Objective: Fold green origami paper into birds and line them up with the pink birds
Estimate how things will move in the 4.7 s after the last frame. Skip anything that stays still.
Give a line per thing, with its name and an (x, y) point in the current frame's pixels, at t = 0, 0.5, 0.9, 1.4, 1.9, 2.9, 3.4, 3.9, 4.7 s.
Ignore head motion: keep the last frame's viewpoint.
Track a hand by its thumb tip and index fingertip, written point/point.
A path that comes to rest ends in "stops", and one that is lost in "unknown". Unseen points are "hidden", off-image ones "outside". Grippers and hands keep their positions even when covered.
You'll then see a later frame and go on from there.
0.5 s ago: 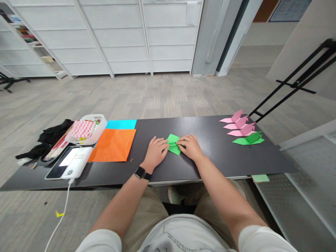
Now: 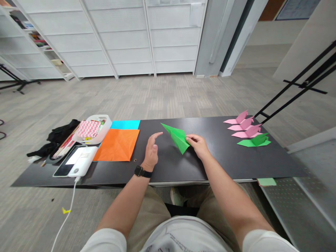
green origami paper: (177, 138) (172, 142) (174, 145) stops
left hand: (154, 145)/(161, 134) (168, 142)/(165, 137) (170, 145)/(169, 136) (175, 149)/(176, 144) (169, 148)/(174, 146) (174, 152)/(177, 148) (177, 158)/(179, 152) (178, 153)/(176, 154) (179, 155)/(179, 151)
right hand: (185, 138)/(184, 138) (184, 139)/(179, 143) (180, 142)/(180, 136) (182, 143)/(181, 137) (187, 145)/(179, 141) (185, 146)/(180, 146) (184, 144)/(182, 143) (181, 144)/(181, 143) (183, 140)/(185, 139)

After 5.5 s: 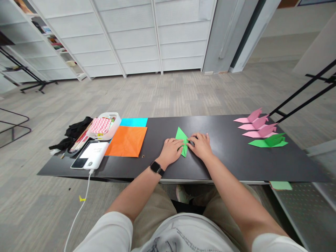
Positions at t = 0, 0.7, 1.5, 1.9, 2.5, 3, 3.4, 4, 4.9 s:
left hand: (183, 148)/(185, 146) (182, 148)/(185, 146) (179, 148)/(185, 146) (179, 151)/(183, 147) (178, 147)/(181, 145) (179, 145)/(178, 142) (173, 142)/(177, 138) (176, 143)/(175, 142) (178, 145)/(178, 144)
right hand: (188, 144)/(187, 141) (187, 151)/(187, 146) (185, 147)/(183, 143) (187, 147)/(184, 145) (189, 145)/(185, 143) (189, 146)/(184, 144) stops

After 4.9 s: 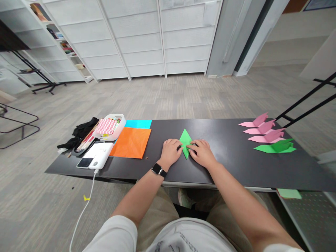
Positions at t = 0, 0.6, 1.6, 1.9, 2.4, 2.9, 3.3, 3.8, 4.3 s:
left hand: (182, 148)/(182, 147) (185, 151)/(185, 147) (186, 156)/(186, 148) (187, 159)/(186, 148) (187, 157)/(186, 148) (182, 147)/(182, 144) (182, 148)/(182, 146) (181, 149)/(183, 149) (184, 151)/(184, 149)

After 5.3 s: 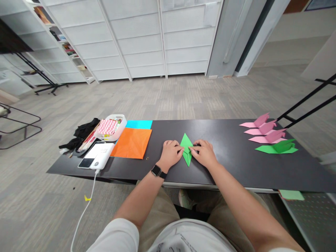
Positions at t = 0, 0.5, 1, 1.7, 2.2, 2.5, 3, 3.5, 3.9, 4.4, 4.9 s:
left hand: (183, 149)/(184, 150) (181, 147)/(178, 149) (184, 154)/(184, 147) (184, 152)/(184, 145) (181, 145)/(180, 146) (179, 149)/(181, 147) (185, 156)/(187, 152) (187, 159)/(186, 153) (187, 157)/(185, 155) (186, 158)/(186, 156) (184, 149)/(184, 150)
right hand: (191, 149)/(189, 150) (191, 152)/(189, 149) (193, 145)/(192, 142) (194, 150)/(195, 151) (195, 151)/(191, 149) (196, 149)/(192, 148) (196, 149)/(192, 148) (198, 149)/(191, 149) (200, 153)/(191, 150) (200, 153)/(192, 150) (194, 151)/(192, 150)

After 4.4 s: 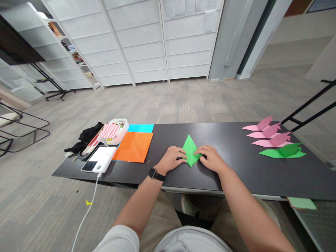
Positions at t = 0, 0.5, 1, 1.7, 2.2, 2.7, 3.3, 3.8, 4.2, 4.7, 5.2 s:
left hand: (187, 162)/(187, 161) (185, 153)/(185, 154) (186, 156)/(186, 150) (181, 156)/(185, 150) (182, 153)/(184, 144) (179, 157)/(187, 148) (181, 157)/(191, 150) (181, 157)/(186, 145) (183, 155)/(187, 144) (187, 158)/(189, 147) (186, 157)/(189, 153)
right hand: (202, 157)/(193, 154) (195, 155)/(194, 154) (195, 152)/(190, 151) (195, 152)/(194, 154) (196, 151)/(194, 155) (198, 150)/(194, 149) (199, 148)/(197, 143) (198, 148)/(196, 142) (199, 148)/(196, 148) (197, 152)/(193, 147) (198, 147)/(194, 141)

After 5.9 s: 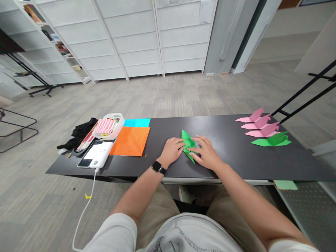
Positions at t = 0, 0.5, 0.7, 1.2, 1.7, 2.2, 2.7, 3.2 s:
green origami paper: (188, 146) (185, 144) (184, 141) (184, 139) (188, 139) stops
left hand: (184, 148)/(186, 146) (181, 145)/(182, 143) (181, 145)/(179, 144) (183, 147)/(182, 148) (187, 151)/(189, 149) (186, 152)/(189, 149) (191, 155)/(192, 147) (182, 149)/(182, 146)
right hand: (192, 153)/(188, 151) (188, 150)/(185, 147) (199, 153)/(194, 149) (190, 153)/(190, 147) (192, 152)/(189, 146) (213, 140)/(211, 138) (194, 150)/(190, 145) (194, 150)/(190, 146)

